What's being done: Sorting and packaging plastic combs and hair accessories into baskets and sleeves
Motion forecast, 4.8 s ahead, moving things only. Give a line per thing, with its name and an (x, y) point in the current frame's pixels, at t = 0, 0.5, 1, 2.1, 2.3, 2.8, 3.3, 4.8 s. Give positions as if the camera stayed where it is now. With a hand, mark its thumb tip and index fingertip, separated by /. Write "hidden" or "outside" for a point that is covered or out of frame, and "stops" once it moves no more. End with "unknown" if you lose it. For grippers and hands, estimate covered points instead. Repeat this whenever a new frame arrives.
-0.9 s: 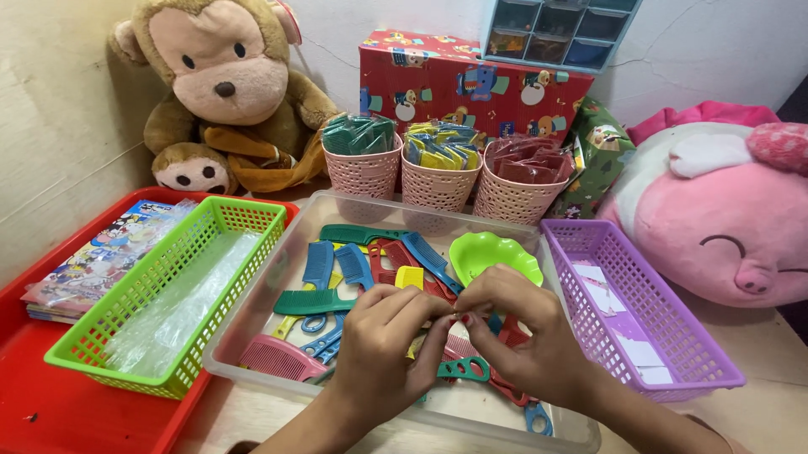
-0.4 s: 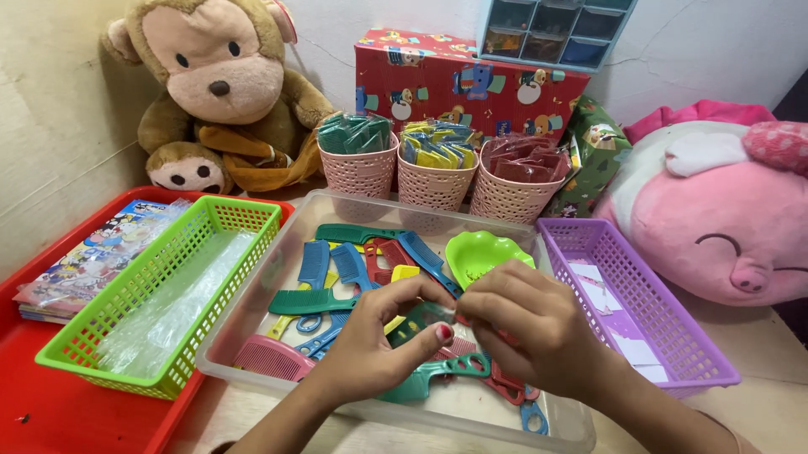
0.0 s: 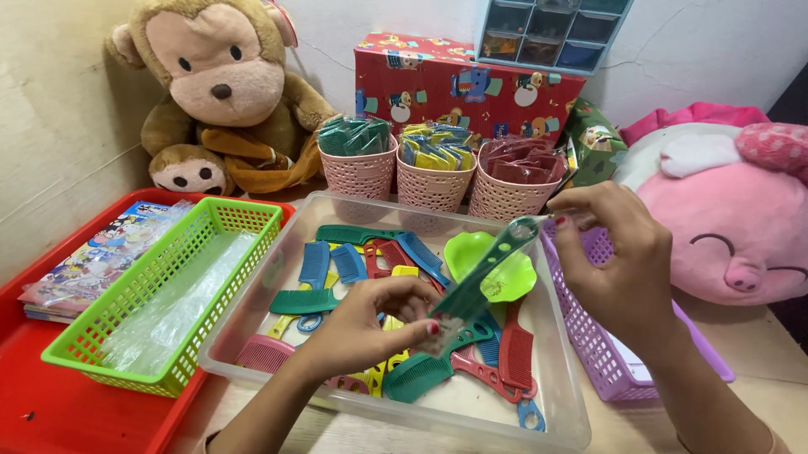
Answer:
green comb in clear sleeve with thank-you card: (480, 280) (407, 285) (440, 258) (477, 246) (489, 239) (475, 248) (438, 260) (415, 279)
left hand: (437, 327)/(444, 313) (410, 282)/(405, 254) (427, 305)/(429, 282) (426, 317)/(427, 320) (446, 330)/(440, 313) (446, 338)/(431, 336) (428, 300)/(431, 302) (357, 279)/(381, 236)
right hand: (568, 221)/(552, 211) (431, 327)/(418, 277) (453, 290)/(449, 286) (471, 279)/(461, 266) (482, 272)/(477, 263) (471, 282)/(466, 276) (448, 307)/(446, 303) (442, 323)/(441, 316)

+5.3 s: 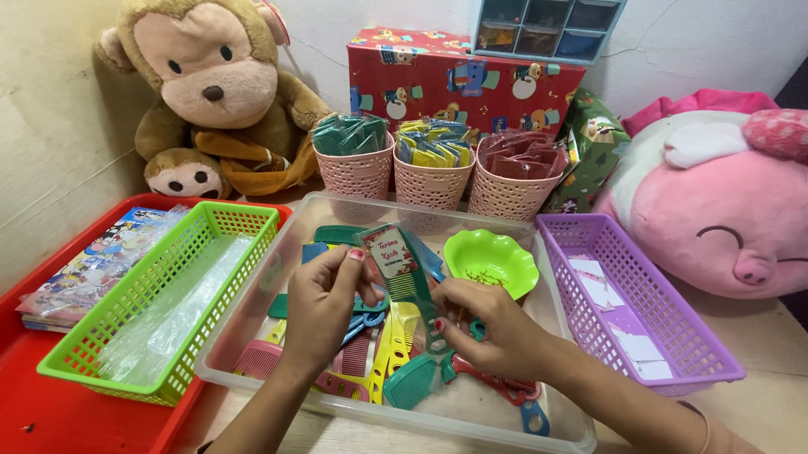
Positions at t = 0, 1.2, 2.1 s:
green comb in clear sleeve with thank-you card: (405, 280) (462, 245) (338, 86)
left hand: (361, 250)/(374, 284) (418, 329)/(428, 334) (286, 92)/outside
right hand: (441, 324)/(438, 319) (452, 285)/(452, 279) (360, 125)/(348, 117)

